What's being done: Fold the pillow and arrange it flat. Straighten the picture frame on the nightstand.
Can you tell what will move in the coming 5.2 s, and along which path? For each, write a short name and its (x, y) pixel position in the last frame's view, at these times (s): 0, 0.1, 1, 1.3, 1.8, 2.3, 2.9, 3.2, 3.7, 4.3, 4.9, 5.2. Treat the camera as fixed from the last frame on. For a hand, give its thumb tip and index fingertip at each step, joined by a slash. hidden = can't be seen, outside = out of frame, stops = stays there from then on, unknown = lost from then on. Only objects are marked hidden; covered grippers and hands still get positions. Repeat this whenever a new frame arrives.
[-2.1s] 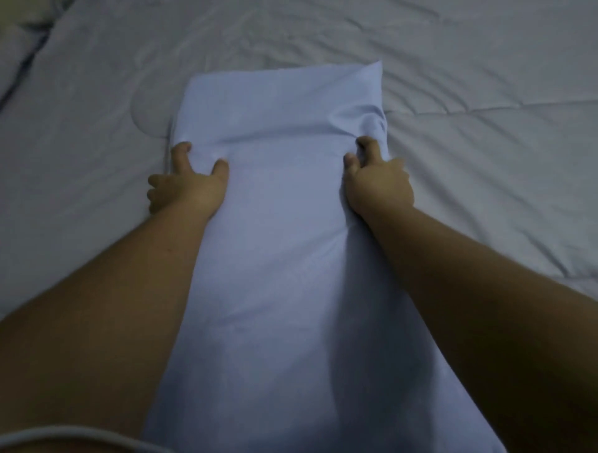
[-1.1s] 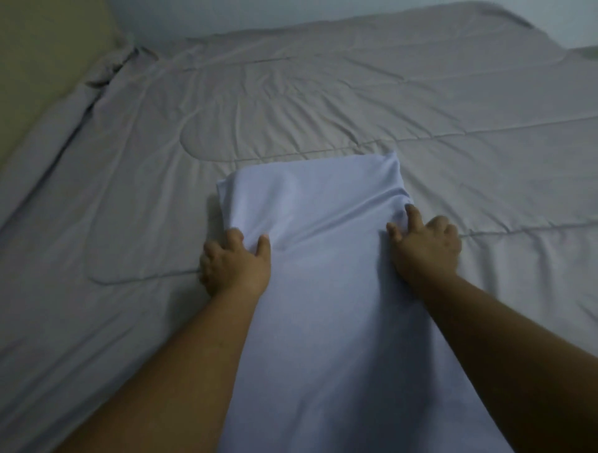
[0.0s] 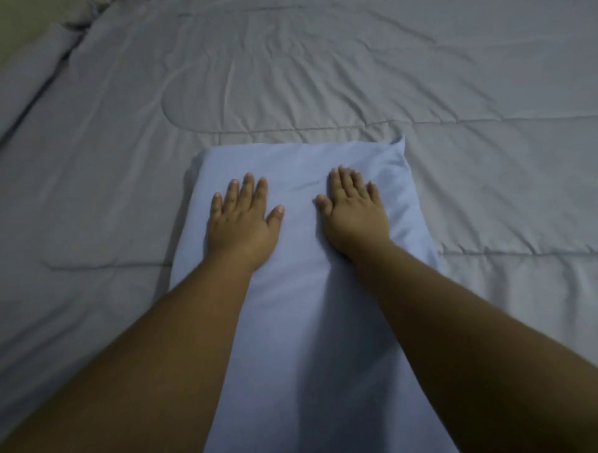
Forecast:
lavender pillow: (304, 294) (304, 294) (304, 294) (304, 294) (304, 294) (273, 299) outside outside outside outside outside hidden
left hand: (276, 204)/(258, 175) (272, 217)/(252, 186) (235, 352)/(205, 302) (280, 284)/(256, 242) (214, 279)/(178, 269) (132, 229)/(135, 253) outside outside outside outside unknown
right hand: (321, 194)/(335, 168) (336, 207)/(354, 181) (394, 339)/(426, 297) (336, 261)/(359, 222) (394, 263)/(416, 237) (347, 221)/(358, 234) outside/(29, 173) outside outside outside outside outside

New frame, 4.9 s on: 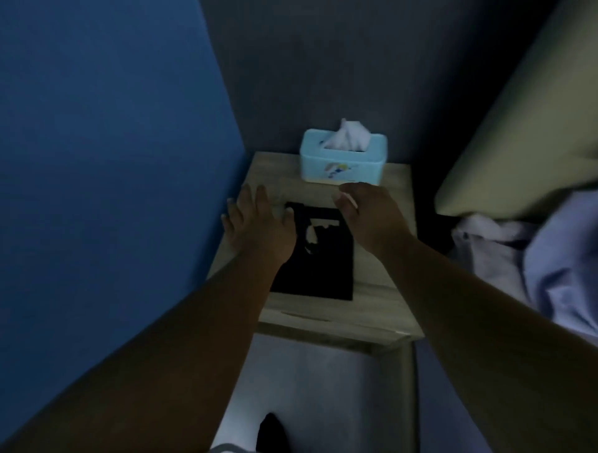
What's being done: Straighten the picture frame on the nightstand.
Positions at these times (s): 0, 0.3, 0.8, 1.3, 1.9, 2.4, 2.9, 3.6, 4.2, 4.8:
picture frame with black back: (316, 254) (316, 254) (316, 254) (316, 254) (318, 249) (305, 225) (301, 232) (301, 229) (307, 208) (329, 215)
left hand: (287, 207)/(256, 180) (269, 226)/(243, 210) (296, 251)/(251, 245) (304, 269)/(266, 267) (291, 266)/(263, 265) (289, 247)/(281, 233) (254, 225)/(250, 213) (252, 220)/(246, 208) (287, 192)/(268, 182) (275, 179)/(258, 186)
right hand: (340, 195)/(343, 187) (288, 202)/(295, 196) (273, 217)/(274, 219) (299, 252)/(294, 236) (307, 248)/(309, 230) (298, 230)/(308, 227) (312, 222)/(288, 203) (306, 224)/(280, 205) (323, 222)/(306, 204) (376, 178)/(342, 173)

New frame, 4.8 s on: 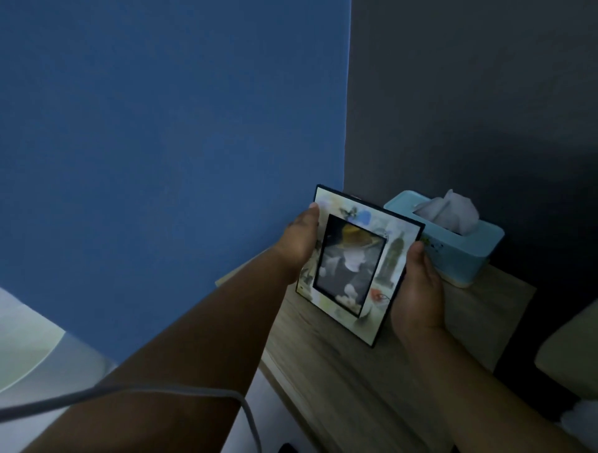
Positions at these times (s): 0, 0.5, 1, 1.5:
picture frame with black back: (352, 264) (348, 269) (340, 273) (339, 273)
left hand: (315, 200)/(306, 205) (316, 206)/(308, 204) (309, 214)/(300, 213) (309, 216)/(301, 216)
right hand: (421, 242)/(399, 232) (409, 261)/(393, 248) (397, 266)/(374, 252) (399, 266)/(376, 256)

